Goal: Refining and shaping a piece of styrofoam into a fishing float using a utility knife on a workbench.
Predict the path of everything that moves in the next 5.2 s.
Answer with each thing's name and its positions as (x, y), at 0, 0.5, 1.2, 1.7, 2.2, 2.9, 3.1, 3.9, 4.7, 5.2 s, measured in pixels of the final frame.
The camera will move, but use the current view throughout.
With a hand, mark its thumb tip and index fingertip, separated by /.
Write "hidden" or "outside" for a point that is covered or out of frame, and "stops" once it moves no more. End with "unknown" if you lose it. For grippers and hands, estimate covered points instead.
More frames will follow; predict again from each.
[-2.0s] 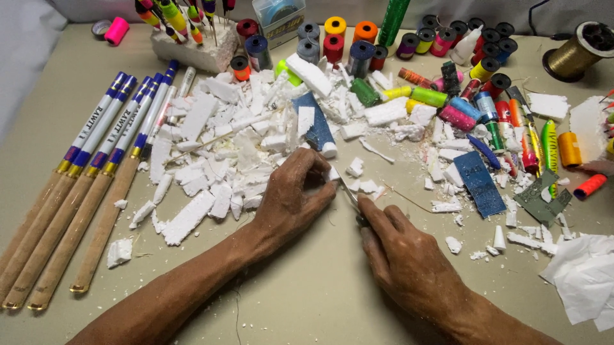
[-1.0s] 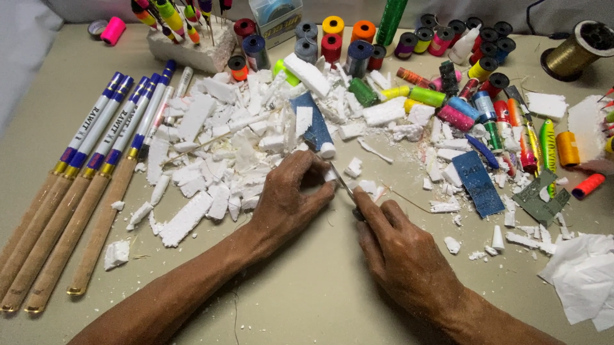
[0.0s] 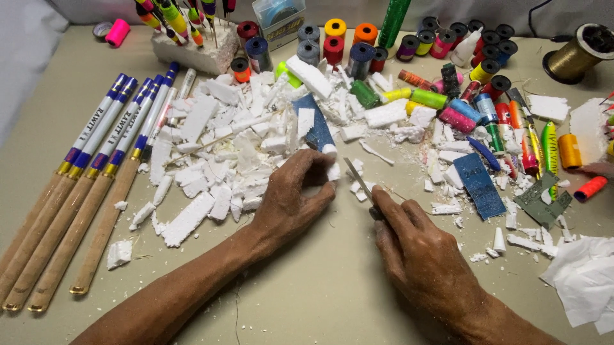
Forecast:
utility knife with red handle: (366, 192) (353, 196) (370, 196) (395, 187) (369, 208) (371, 204) (371, 204) (372, 201) (387, 194) (370, 203)
small white styrofoam piece: (333, 172) (331, 175) (330, 168) (342, 171) (349, 176) (354, 182) (354, 183) (359, 189) stops
left hand: (326, 183)/(331, 164) (329, 183)/(332, 162) (329, 176)/(335, 152) (342, 188)/(351, 160) (345, 177)/(356, 167) (344, 183)/(357, 172) (345, 186)/(358, 177) (345, 192)/(360, 182) stops
right hand: (381, 229)/(375, 187) (363, 233)/(359, 189) (385, 236)/(380, 195) (398, 215)/(397, 198) (374, 224)/(369, 191) (375, 218)/(373, 192) (375, 218)/(372, 192) (381, 215)/(374, 190) (395, 208)/(387, 189) (377, 218)/(373, 195)

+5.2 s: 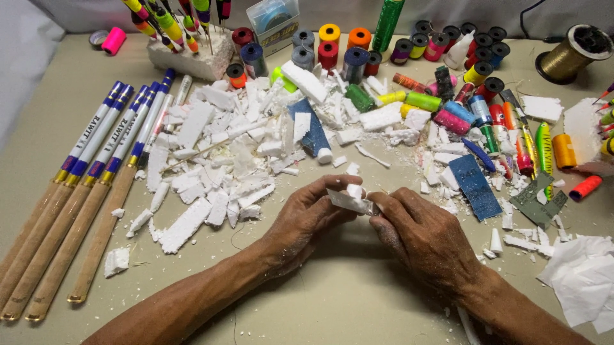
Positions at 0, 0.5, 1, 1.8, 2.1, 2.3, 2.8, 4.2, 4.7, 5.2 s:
utility knife with red handle: (367, 207) (368, 207) (372, 202) (368, 210) (367, 209) (370, 206) (376, 201) (368, 208) (371, 205) (383, 197)
left hand: (342, 193)/(358, 185) (344, 198)/(357, 188) (347, 200)/(356, 189) (347, 198)/(359, 186) (346, 200)/(360, 189) (350, 203)/(361, 190) (349, 204)/(360, 191) (345, 201)/(354, 186) (349, 207)/(357, 190) (344, 200)/(351, 185)
right hand: (374, 222)/(370, 198) (376, 219)/(370, 198) (379, 215)/(372, 195) (376, 221)/(369, 199) (376, 220)/(369, 199) (378, 217)/(373, 197) (383, 214)/(377, 196) (377, 219)/(372, 198) (377, 217)/(372, 196) (392, 208)/(384, 194)

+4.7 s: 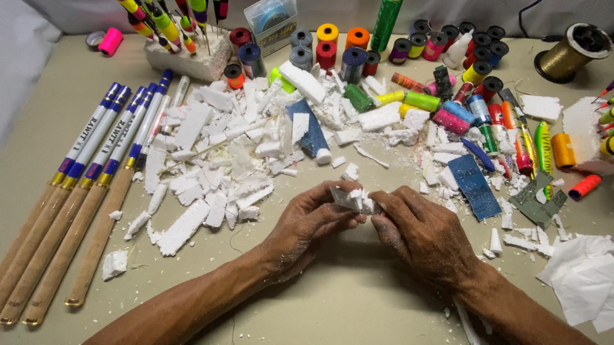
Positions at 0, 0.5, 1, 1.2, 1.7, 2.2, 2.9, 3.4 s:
utility knife with red handle: (369, 206) (381, 198) (370, 211) (371, 208) (369, 209) (377, 201) (371, 210) (369, 209)
right hand: (376, 218)/(371, 197) (391, 209)/(383, 195) (379, 222)/(370, 201) (381, 219)/(375, 200) (378, 221)/(372, 201) (384, 211)/(377, 195) (379, 220)/(373, 202) (377, 220)/(371, 201)

